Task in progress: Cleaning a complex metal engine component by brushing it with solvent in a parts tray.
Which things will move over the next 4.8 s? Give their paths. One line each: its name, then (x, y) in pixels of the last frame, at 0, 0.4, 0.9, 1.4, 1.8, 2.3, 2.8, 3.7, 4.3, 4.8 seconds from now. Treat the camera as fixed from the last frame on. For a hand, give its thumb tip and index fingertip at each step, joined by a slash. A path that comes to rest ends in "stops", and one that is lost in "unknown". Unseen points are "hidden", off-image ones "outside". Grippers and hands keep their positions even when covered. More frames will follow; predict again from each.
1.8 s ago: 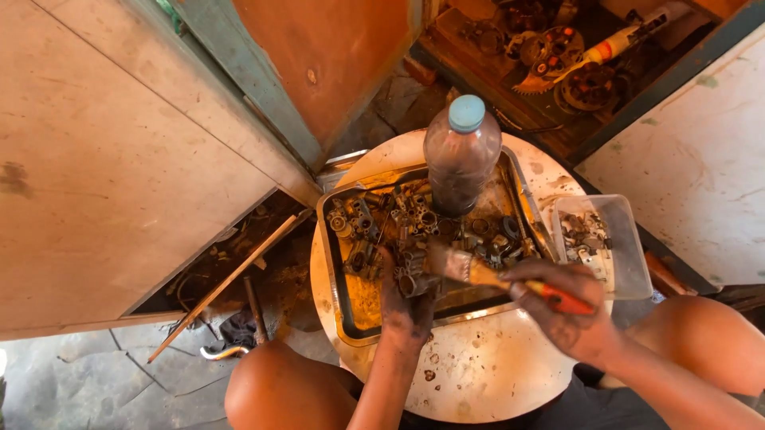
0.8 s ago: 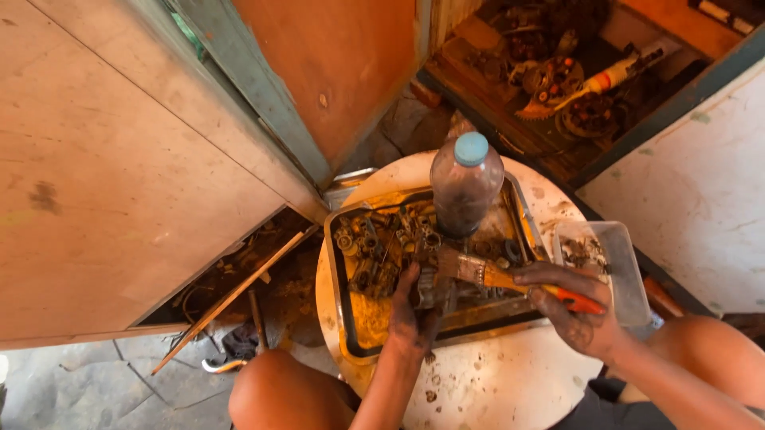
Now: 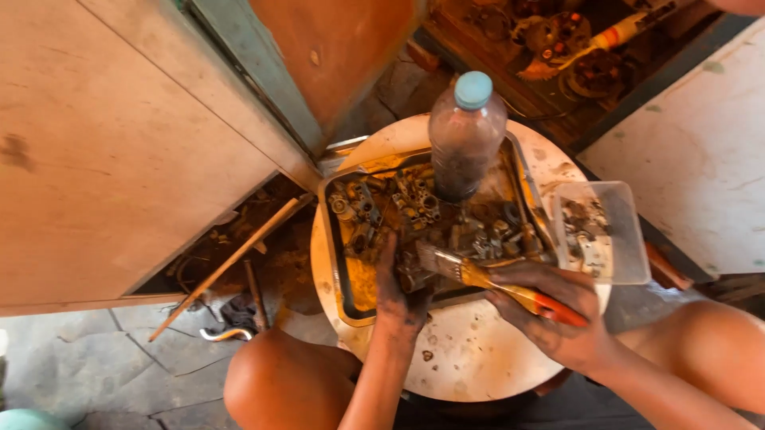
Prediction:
paintbrush with yellow and red handle: (493, 281) (493, 273) (496, 256) (493, 287) (486, 268) (502, 234) (481, 275) (476, 278) (487, 294) (494, 280)
metal carburetor body: (415, 265) (409, 255) (411, 245) (417, 244) (419, 248) (417, 250) (407, 259) (406, 248) (412, 245) (419, 238)
left hand: (396, 236)/(417, 228) (388, 211)/(411, 217) (393, 206)/(416, 213) (393, 208)/(416, 216) (396, 211)/(423, 217) (392, 210)/(419, 218) (391, 204)/(373, 235) (376, 215)/(404, 209) (378, 207)/(409, 208) (386, 202)/(420, 208)
right hand: (494, 301)/(494, 280) (498, 278)/(488, 266) (487, 260)/(481, 253) (494, 281)/(480, 273) (497, 285)/(482, 268) (498, 270)/(485, 252) (487, 294)/(469, 281) (496, 304)/(485, 277) (491, 293)/(471, 282) (495, 290)/(473, 275)

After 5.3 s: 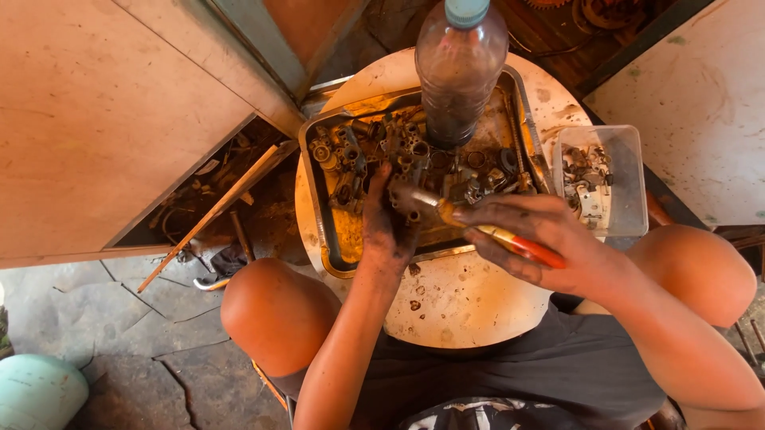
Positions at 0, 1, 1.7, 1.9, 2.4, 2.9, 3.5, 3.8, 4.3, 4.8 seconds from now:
paintbrush with yellow and red handle: (469, 221) (507, 207) (458, 239) (459, 217) (484, 195) (484, 204) (466, 211) (463, 209) (494, 214) (508, 197)
metal carburetor body: (405, 197) (404, 189) (387, 183) (395, 182) (397, 183) (396, 176) (394, 179) (395, 180) (401, 162) (396, 172)
left hand: (384, 157)/(413, 160) (385, 162)/(409, 157) (349, 160)/(382, 148) (352, 159)/(390, 149) (355, 160)/(391, 146) (373, 163)/(352, 173) (374, 160)/(390, 164) (368, 158)/(388, 163) (393, 167)/(386, 149) (385, 171)/(364, 152)
right hand: (494, 227)/(481, 209) (501, 232)/(484, 214) (460, 240)/(451, 229) (460, 225)/(460, 217) (481, 225)/(472, 210) (470, 224)/(462, 222) (469, 237)/(455, 219) (469, 228)/(454, 214) (494, 217)/(477, 201) (505, 210)/(490, 190)

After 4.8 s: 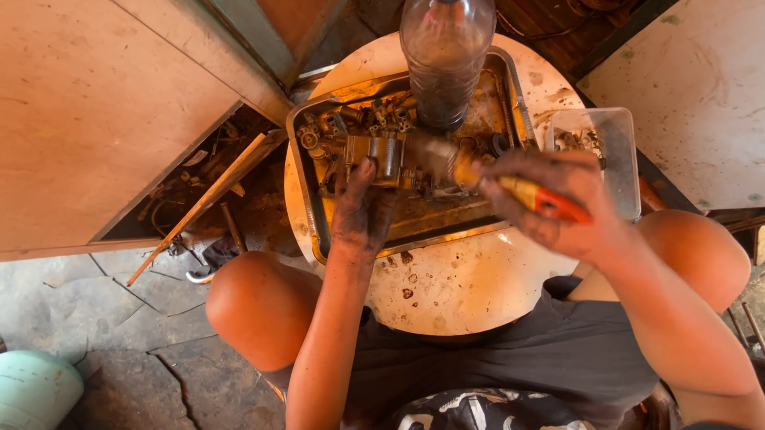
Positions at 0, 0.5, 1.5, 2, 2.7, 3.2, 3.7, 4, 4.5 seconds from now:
paintbrush with yellow and red handle: (493, 179) (495, 155) (471, 188) (474, 205) (465, 199) (460, 218) (480, 194) (482, 180) (481, 227)
metal carburetor body: (382, 159) (382, 161) (383, 165) (378, 165) (369, 159) (364, 176) (365, 196) (365, 184) (349, 186)
left hand: (370, 157)/(350, 140) (347, 160)/(362, 143) (355, 153)/(373, 147) (364, 155)/(380, 149) (348, 152)/(368, 148) (324, 152)/(358, 141) (335, 160)/(364, 147) (337, 154)/(356, 152) (315, 161)/(344, 131)
right hand: (490, 192)/(475, 173) (494, 167)/(486, 154) (481, 207)/(468, 187) (479, 223)/(466, 204) (465, 216)/(450, 209) (464, 219)/(449, 203) (487, 208)/(491, 178) (482, 213)/(478, 183) (479, 229)/(466, 222)

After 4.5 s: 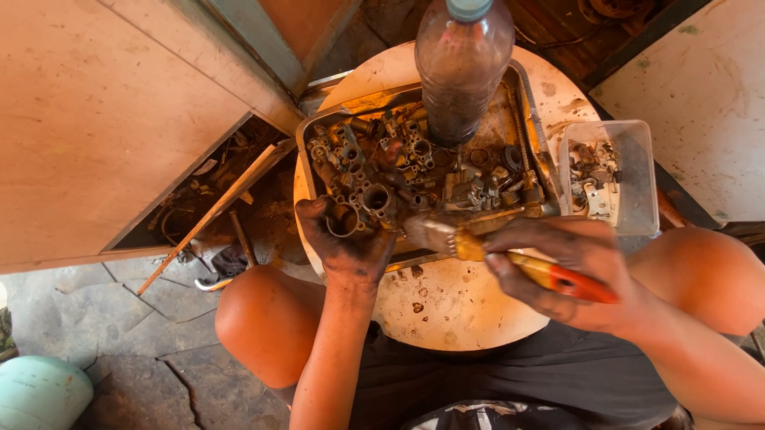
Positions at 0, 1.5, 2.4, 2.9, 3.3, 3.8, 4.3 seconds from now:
paintbrush with yellow and red handle: (497, 256) (495, 221) (506, 202) (487, 252) (493, 255) (460, 279) (467, 266)
metal carburetor body: (362, 208) (387, 209) (401, 208) (378, 216) (385, 222) (386, 227) (382, 220)
left hand: (328, 184)/(357, 152) (353, 179)/(385, 170) (361, 174)/(389, 166) (340, 184)/(367, 177) (341, 187)/(374, 177) (336, 184)/(378, 176) (330, 185)/(375, 172)
right hand: (496, 257)/(482, 249) (498, 238)/(493, 216) (501, 220)/(488, 204) (484, 258)/(476, 249) (491, 267)/(483, 259) (464, 303)/(451, 281) (478, 281)/(473, 262)

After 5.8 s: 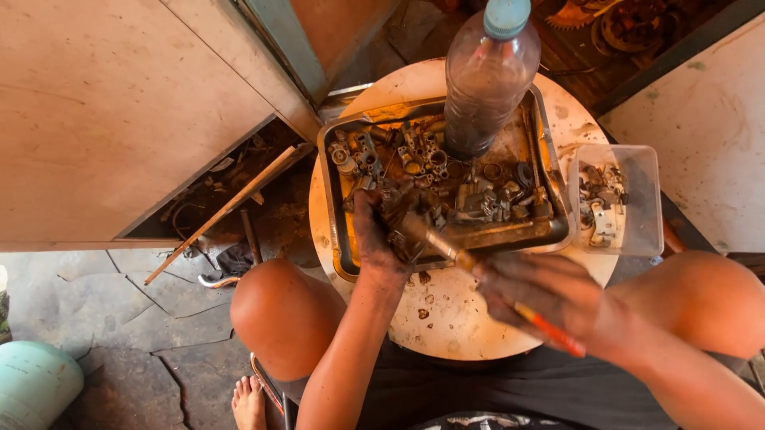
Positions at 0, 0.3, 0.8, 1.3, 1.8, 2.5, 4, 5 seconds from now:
paintbrush with yellow and red handle: (480, 274) (519, 257) (533, 244) (517, 269) (512, 222) (509, 203) (503, 267) (517, 238)
metal carburetor body: (408, 221) (405, 221) (400, 222) (393, 212) (409, 207) (447, 223) (416, 222) (405, 206)
left hand: (356, 192)/(397, 180) (394, 202)/(415, 185) (356, 195)/(388, 197) (348, 182)/(390, 173) (369, 179)/(395, 174) (424, 190)/(444, 192) (387, 173)/(435, 169) (387, 185)/(403, 174)
right hand: (493, 293)/(491, 275) (526, 276)/(526, 253) (540, 259)/(534, 246) (516, 295)/(502, 273) (515, 237)/(511, 215) (512, 200)/(493, 190) (519, 281)/(501, 264) (518, 259)/(506, 246)

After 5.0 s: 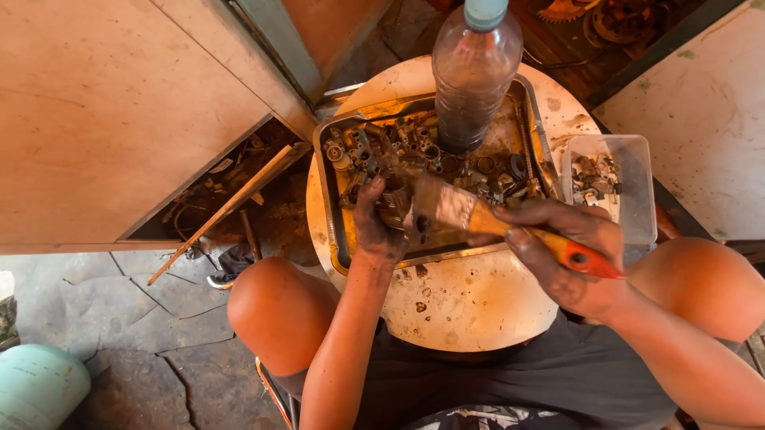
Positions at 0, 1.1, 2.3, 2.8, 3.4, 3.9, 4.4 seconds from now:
paintbrush with yellow and red handle: (504, 227) (549, 238) (493, 217) (500, 237) (504, 238) (497, 247) (510, 268)
metal carburetor body: (399, 201) (417, 202) (405, 201) (401, 195) (409, 194) (412, 205) (414, 206)
left hand: (381, 181)/(397, 170) (254, 289)/(307, 269) (384, 162)/(399, 166) (385, 169)/(401, 166) (407, 183)/(415, 158) (412, 187)/(413, 172) (398, 186)/(405, 178)
right hand: (506, 247)/(494, 235) (565, 240)/(555, 221) (504, 232)/(484, 206) (501, 243)/(487, 239) (503, 243)/(490, 244) (493, 261)/(482, 251) (511, 276)/(497, 257)

